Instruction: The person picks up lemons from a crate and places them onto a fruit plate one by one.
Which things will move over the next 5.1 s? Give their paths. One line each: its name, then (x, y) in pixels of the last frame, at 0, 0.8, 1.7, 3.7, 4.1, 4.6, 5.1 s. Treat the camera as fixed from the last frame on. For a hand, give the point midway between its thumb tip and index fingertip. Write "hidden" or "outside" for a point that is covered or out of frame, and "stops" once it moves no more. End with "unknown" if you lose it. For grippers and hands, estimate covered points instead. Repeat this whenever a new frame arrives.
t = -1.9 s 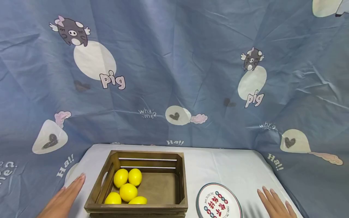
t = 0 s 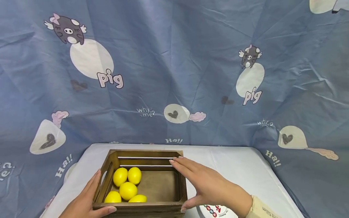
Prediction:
right hand: (172, 185) (143, 181) (124, 198) (135, 201) (140, 199) (140, 197) (139, 196)

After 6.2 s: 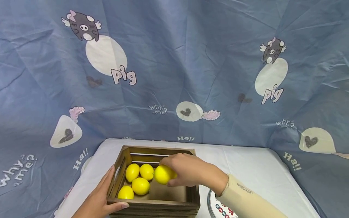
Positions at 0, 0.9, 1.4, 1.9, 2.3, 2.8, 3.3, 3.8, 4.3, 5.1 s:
yellow lemon: (165, 174) (188, 175) (200, 182) (215, 184) (227, 184) (237, 188) (239, 193) (236, 195) stops
right hand: (160, 175) (183, 177) (196, 183) (210, 186) (222, 186) (233, 190) (235, 195) (233, 195) stops

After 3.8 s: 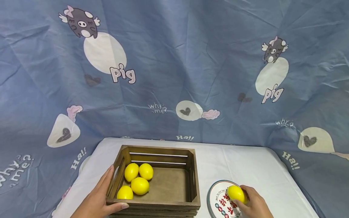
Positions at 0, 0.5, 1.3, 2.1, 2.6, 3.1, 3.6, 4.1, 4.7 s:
right hand: (233, 195) (233, 195) (231, 194) (222, 181) (207, 174) (183, 170) (156, 169) (135, 173) (132, 183)

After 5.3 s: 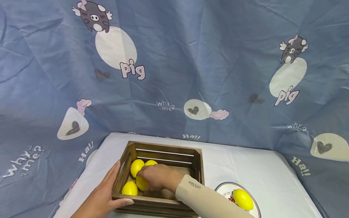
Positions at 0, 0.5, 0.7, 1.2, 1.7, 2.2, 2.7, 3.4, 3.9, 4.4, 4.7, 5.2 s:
yellow lemon: (143, 183) (144, 186) (145, 187) (147, 188) (148, 188) (150, 190) (148, 189) (147, 183) (153, 181) (170, 180) (182, 183) (200, 194)
right hand: (138, 185) (141, 189) (142, 190) (147, 190) (148, 189) (151, 191) (148, 189) (145, 185) (150, 183) (165, 181) (176, 184) (195, 195)

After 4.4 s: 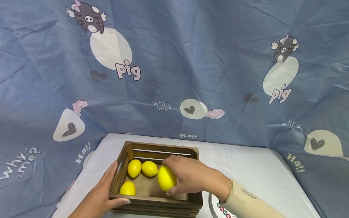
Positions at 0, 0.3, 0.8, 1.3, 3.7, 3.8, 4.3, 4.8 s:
yellow lemon: (167, 179) (179, 181) (199, 191) (223, 185) hidden hidden hidden (240, 207)
right hand: (161, 180) (173, 182) (192, 193) (217, 194) unknown

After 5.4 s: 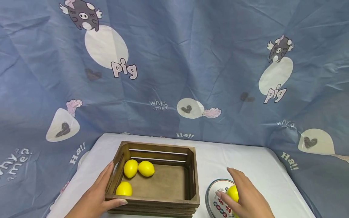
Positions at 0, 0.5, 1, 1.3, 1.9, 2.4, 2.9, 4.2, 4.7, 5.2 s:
yellow lemon: (146, 168) (146, 168) (146, 168) (146, 168) (144, 168) (144, 171) (144, 173) stops
right hand: (217, 180) (182, 168) (155, 164) (144, 165) (140, 173) (143, 171) (143, 174) (144, 179) (143, 179) (141, 176)

